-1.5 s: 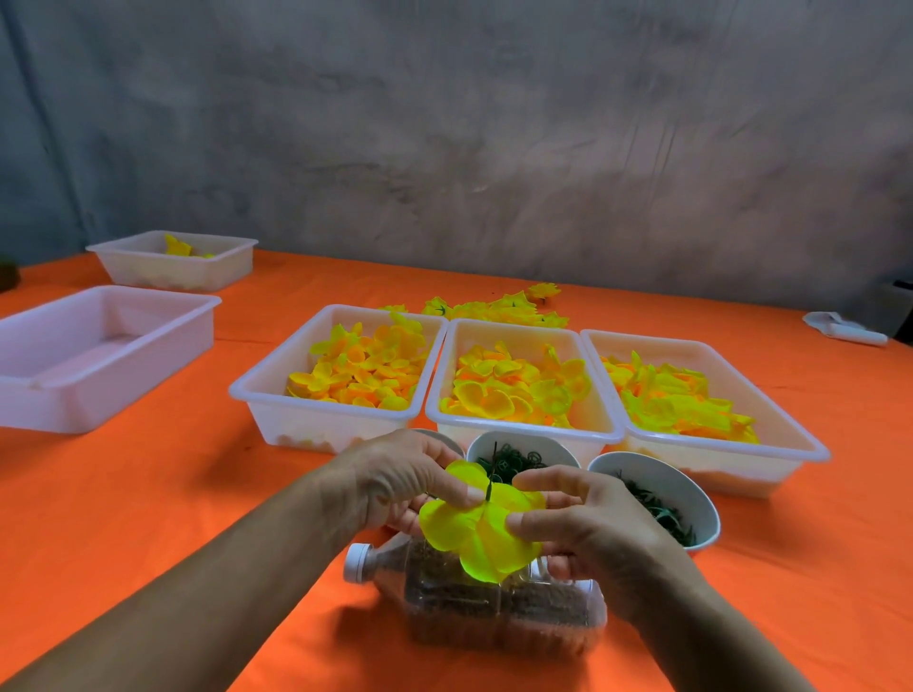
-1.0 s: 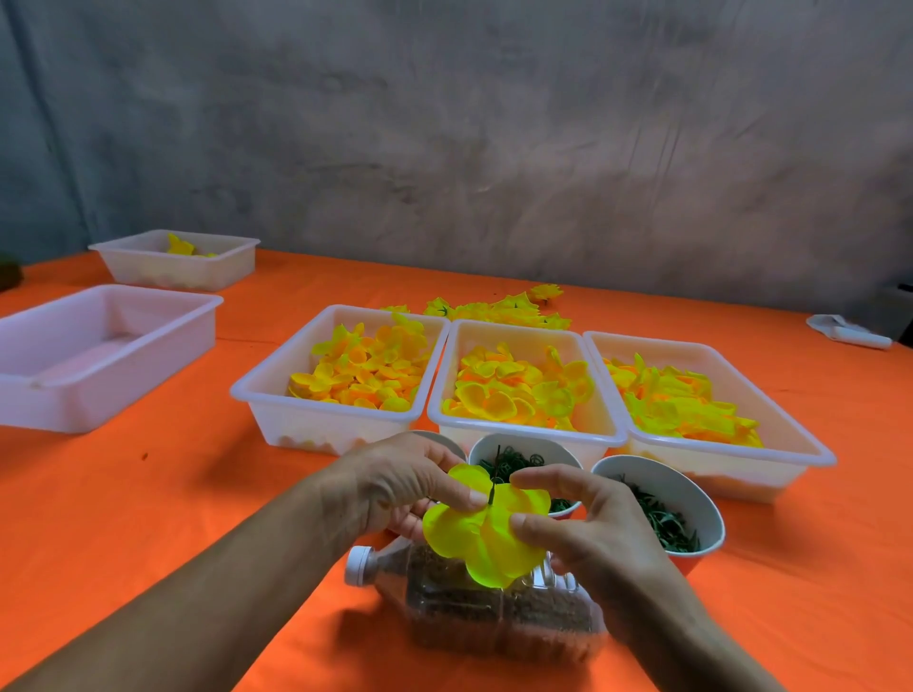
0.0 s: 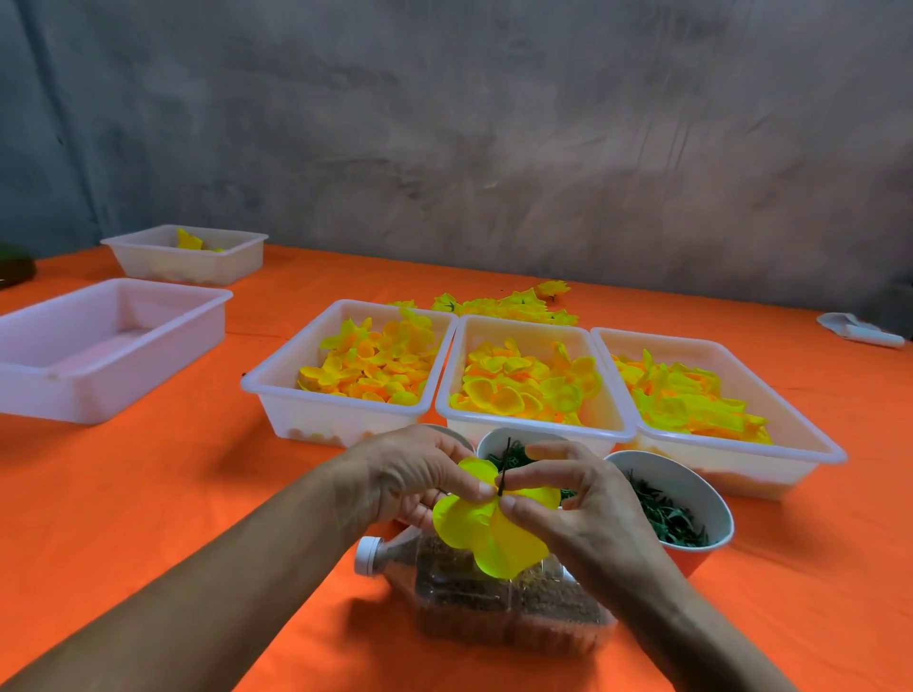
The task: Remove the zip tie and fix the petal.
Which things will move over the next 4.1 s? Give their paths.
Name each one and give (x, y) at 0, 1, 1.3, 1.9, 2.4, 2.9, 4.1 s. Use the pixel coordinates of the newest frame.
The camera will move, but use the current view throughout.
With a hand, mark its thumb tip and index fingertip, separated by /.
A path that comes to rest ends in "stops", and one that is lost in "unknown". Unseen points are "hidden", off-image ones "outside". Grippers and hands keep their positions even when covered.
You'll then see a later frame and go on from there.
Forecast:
yellow four-lobed pointed petal layer: hidden hidden hidden hidden hidden (715, 417) (698, 406)
left hand: (489, 500)/(492, 482) (485, 501)/(493, 481) (484, 504)/(491, 480) (481, 496)/(490, 446) (517, 503)/(507, 494) (503, 507)/(495, 498) (511, 504)/(509, 496)
right hand: (492, 501)/(487, 483) (492, 499)/(489, 491) (493, 499)/(491, 489) (501, 492)/(494, 481) (516, 502)/(513, 490) (548, 489)/(544, 496) (645, 410)/(655, 440)

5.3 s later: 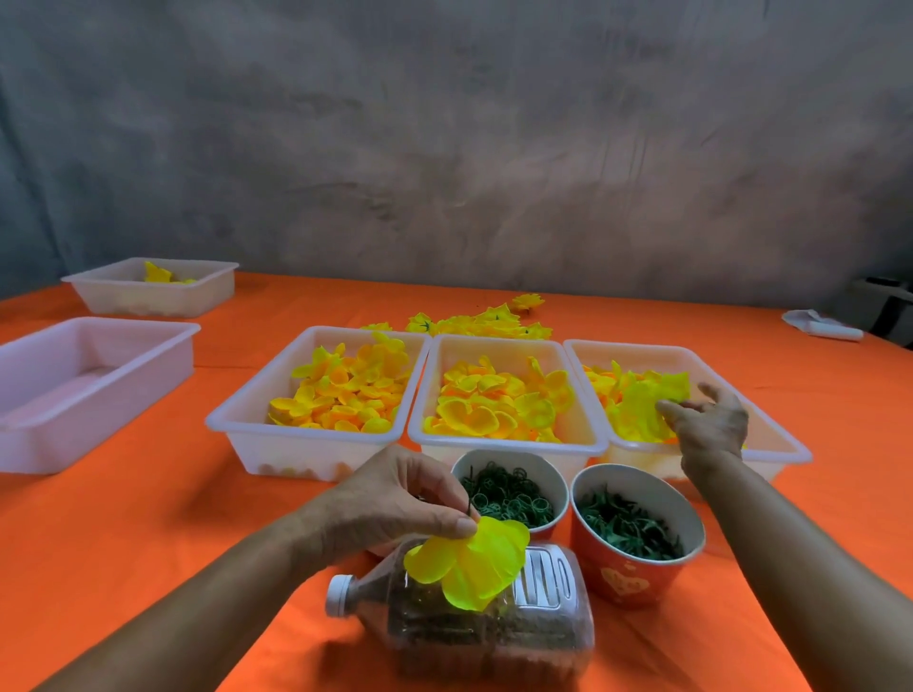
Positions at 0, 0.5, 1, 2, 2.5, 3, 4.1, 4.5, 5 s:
yellow four-lobed pointed petal layer: (649, 404) (677, 384) (645, 386) (492, 432) (486, 422) (482, 419) (470, 464) stops
left hand: (476, 534)/(472, 525) (478, 531)/(475, 525) (478, 531)/(474, 525) (446, 388)/(452, 419) (468, 420)/(461, 407) (478, 421)/(483, 404) (465, 452)/(466, 443) (471, 459)/(470, 451) (466, 468)/(470, 460)
right hand: (655, 405)/(687, 390) (674, 387)/(686, 385) (635, 380)/(659, 378) (490, 431)/(493, 412) (489, 426)/(478, 400) (489, 427)/(475, 399) (470, 465)/(465, 444) (472, 470)/(461, 454) (478, 477)/(459, 455)

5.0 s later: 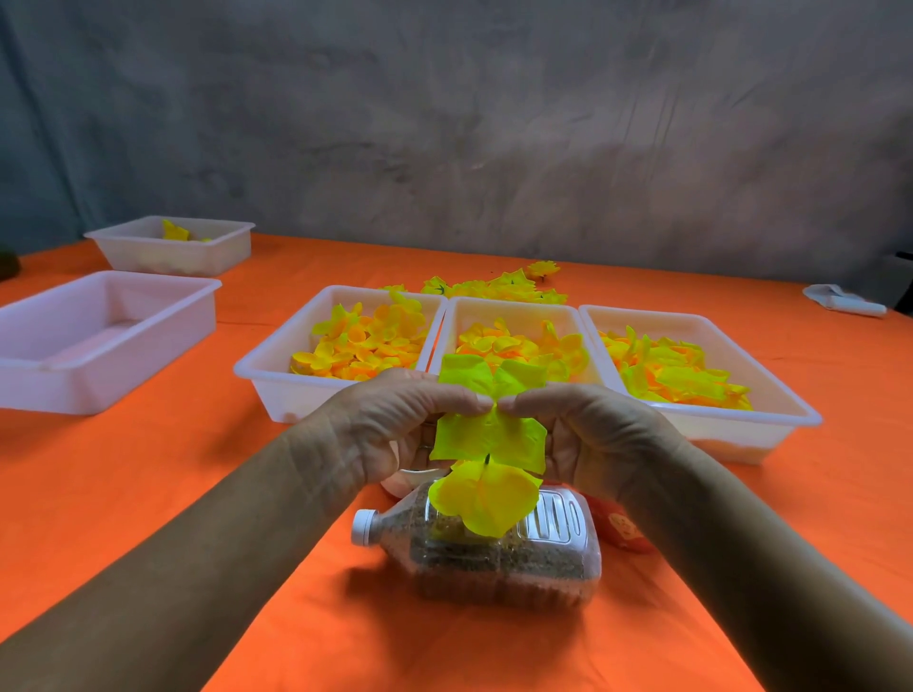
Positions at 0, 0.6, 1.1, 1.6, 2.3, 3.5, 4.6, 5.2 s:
yellow four-lobed pointed petal layer: (492, 411) (492, 415) (493, 417) (492, 427) (490, 445) (491, 455) stops
left hand: (486, 413)/(490, 406) (488, 419)/(496, 417) (493, 417)/(494, 411) (484, 424)/(484, 418) (480, 443)/(467, 420) (481, 456)/(477, 423) (484, 445)/(473, 419) (480, 454)/(479, 422)
right hand: (499, 418)/(478, 403) (500, 421)/(475, 405) (486, 418)/(478, 407) (489, 426)/(493, 419) (489, 440)/(484, 423) (488, 458)/(484, 436) (492, 457)/(489, 434) (496, 462)/(503, 443)

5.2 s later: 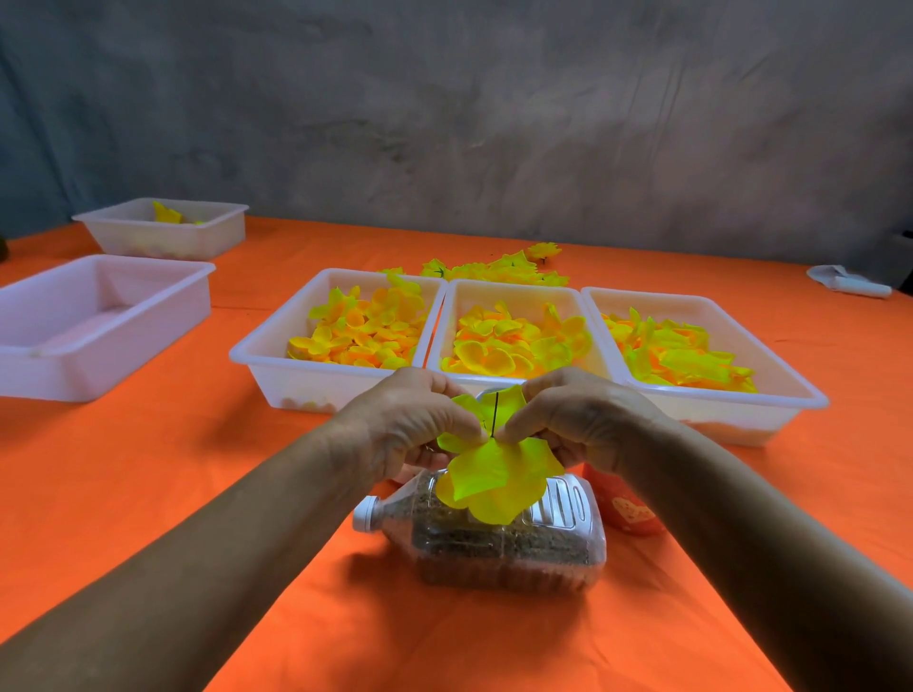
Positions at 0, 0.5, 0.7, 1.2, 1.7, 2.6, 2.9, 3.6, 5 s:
yellow four-lobed pointed petal layer: (494, 442) (494, 446) (494, 447) (493, 456) (497, 460) (517, 459) (511, 460) (516, 456) (502, 460)
yellow four-lobed pointed petal layer: hidden hidden hidden hidden hidden hidden (663, 339) (682, 333) (501, 344)
left hand: (483, 439)/(482, 407) (482, 447)/(478, 414) (481, 449)/(478, 415) (483, 450)/(492, 406) (502, 453)/(494, 445) (497, 457)/(487, 453) (497, 457)/(490, 453) (498, 462)/(492, 448) (496, 326)/(491, 325)
right hand: (500, 447)/(507, 427) (498, 446)/(493, 420) (496, 450)/(496, 415) (492, 453)/(512, 401) (505, 466)/(513, 430) (628, 333)/(622, 346) (636, 348)/(635, 378) (693, 335)/(694, 320) (501, 351)/(498, 348)

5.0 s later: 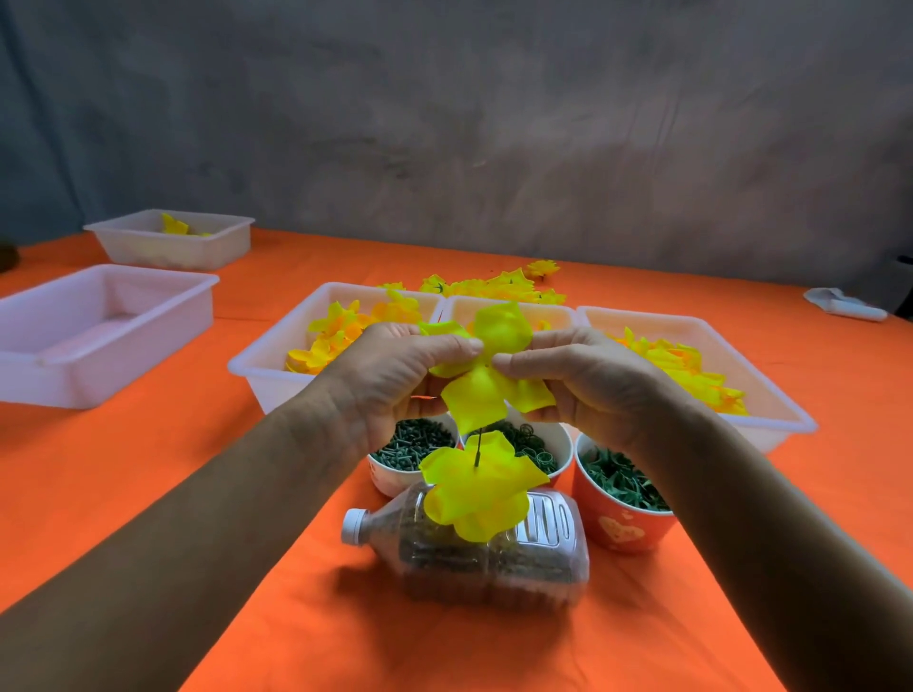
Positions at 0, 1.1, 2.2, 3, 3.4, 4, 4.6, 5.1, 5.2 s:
yellow four-lobed pointed petal layer: (488, 364) (484, 392) (481, 407) (483, 412) (482, 414) (483, 418) (484, 425) (484, 432) (482, 434)
left hand: (484, 346)/(480, 345) (480, 395)/(481, 405) (474, 406)/(477, 413) (481, 420)/(484, 414) (481, 430)/(484, 418) (480, 420)/(485, 417) (481, 430)/(485, 423) (473, 426)/(473, 424) (473, 430)/(471, 425)
right hand: (488, 371)/(485, 368) (476, 398)/(483, 394) (477, 410)/(484, 412) (479, 413)/(483, 410) (478, 416)/(485, 412) (478, 417)/(482, 416) (481, 431)/(490, 413) (482, 429)/(487, 398) (480, 431)/(481, 398)

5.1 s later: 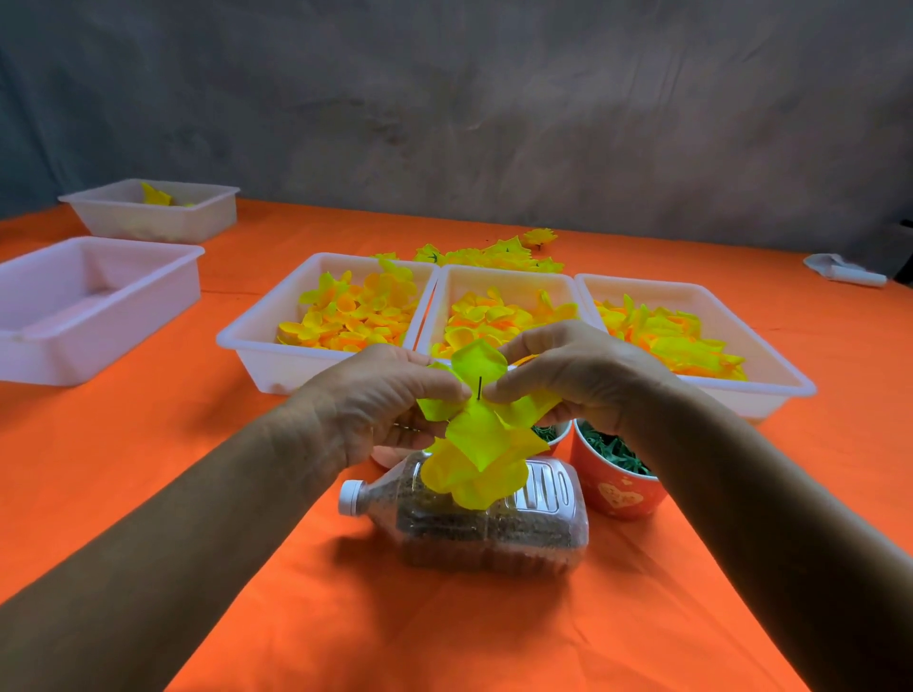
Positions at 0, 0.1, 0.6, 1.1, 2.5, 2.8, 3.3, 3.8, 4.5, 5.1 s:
yellow four-lobed pointed petal layer: (478, 459) (478, 459) (478, 459) (478, 459) (478, 459) (478, 459) (478, 459) (490, 483) (495, 462) (500, 453)
yellow four-lobed pointed petal layer: (481, 401) (479, 402) (476, 418) (476, 430) (473, 440) (475, 447) stops
left hand: (470, 394)/(470, 393) (470, 399)/(468, 394) (465, 408)/(464, 401) (463, 431)/(461, 414) (462, 441)/(436, 403) (482, 430)/(478, 416) (487, 438)/(474, 433) (483, 445)/(469, 444) (481, 443)/(476, 434) (484, 446)/(467, 435)
right hand: (479, 398)/(483, 366) (477, 399)/(477, 366) (478, 404)/(475, 377) (480, 419)/(474, 390) (477, 439)/(481, 395) (465, 427)/(472, 423) (471, 433)/(475, 431) (494, 418)/(486, 418) (681, 361)/(694, 330) (675, 364)/(669, 358)

